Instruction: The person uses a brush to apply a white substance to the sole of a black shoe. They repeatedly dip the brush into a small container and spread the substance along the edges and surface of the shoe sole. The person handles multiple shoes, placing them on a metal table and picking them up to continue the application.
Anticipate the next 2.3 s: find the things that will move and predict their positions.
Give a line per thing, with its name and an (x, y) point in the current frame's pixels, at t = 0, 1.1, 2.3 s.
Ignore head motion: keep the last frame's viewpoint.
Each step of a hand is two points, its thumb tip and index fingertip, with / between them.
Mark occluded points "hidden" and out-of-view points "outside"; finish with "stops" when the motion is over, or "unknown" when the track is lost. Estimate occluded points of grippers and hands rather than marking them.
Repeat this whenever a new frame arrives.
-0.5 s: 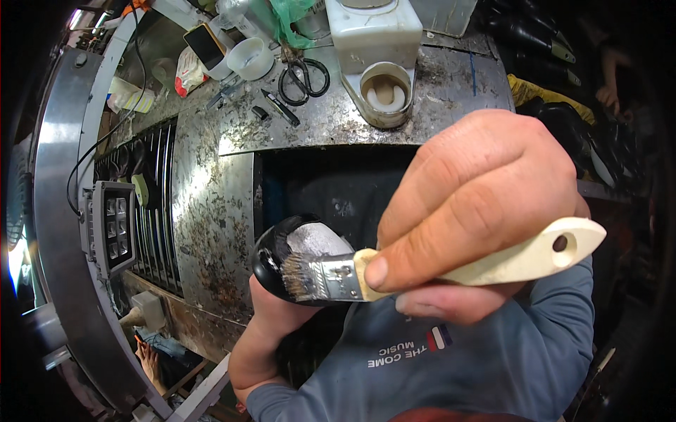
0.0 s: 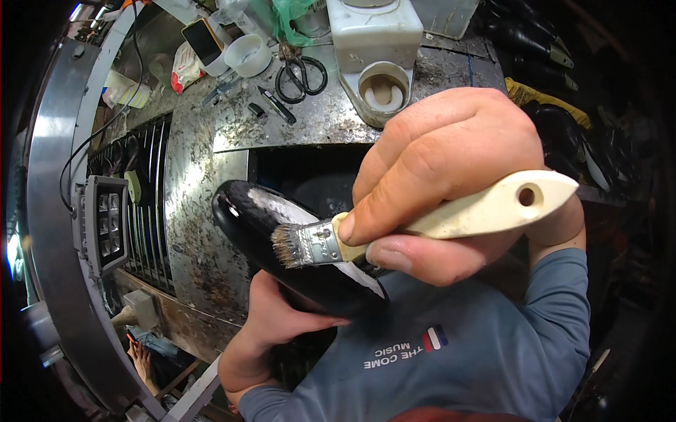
black leather shoe with white sole: (296, 253) (303, 266) (298, 270)
paintbrush with cream wooden handle: (428, 219) (417, 263) (411, 199)
left hand: (348, 321)/(330, 252) (270, 288)/(296, 239) (250, 279)/(281, 246)
right hand: (372, 246)/(358, 224) (390, 285)/(383, 275) (383, 221)/(370, 202)

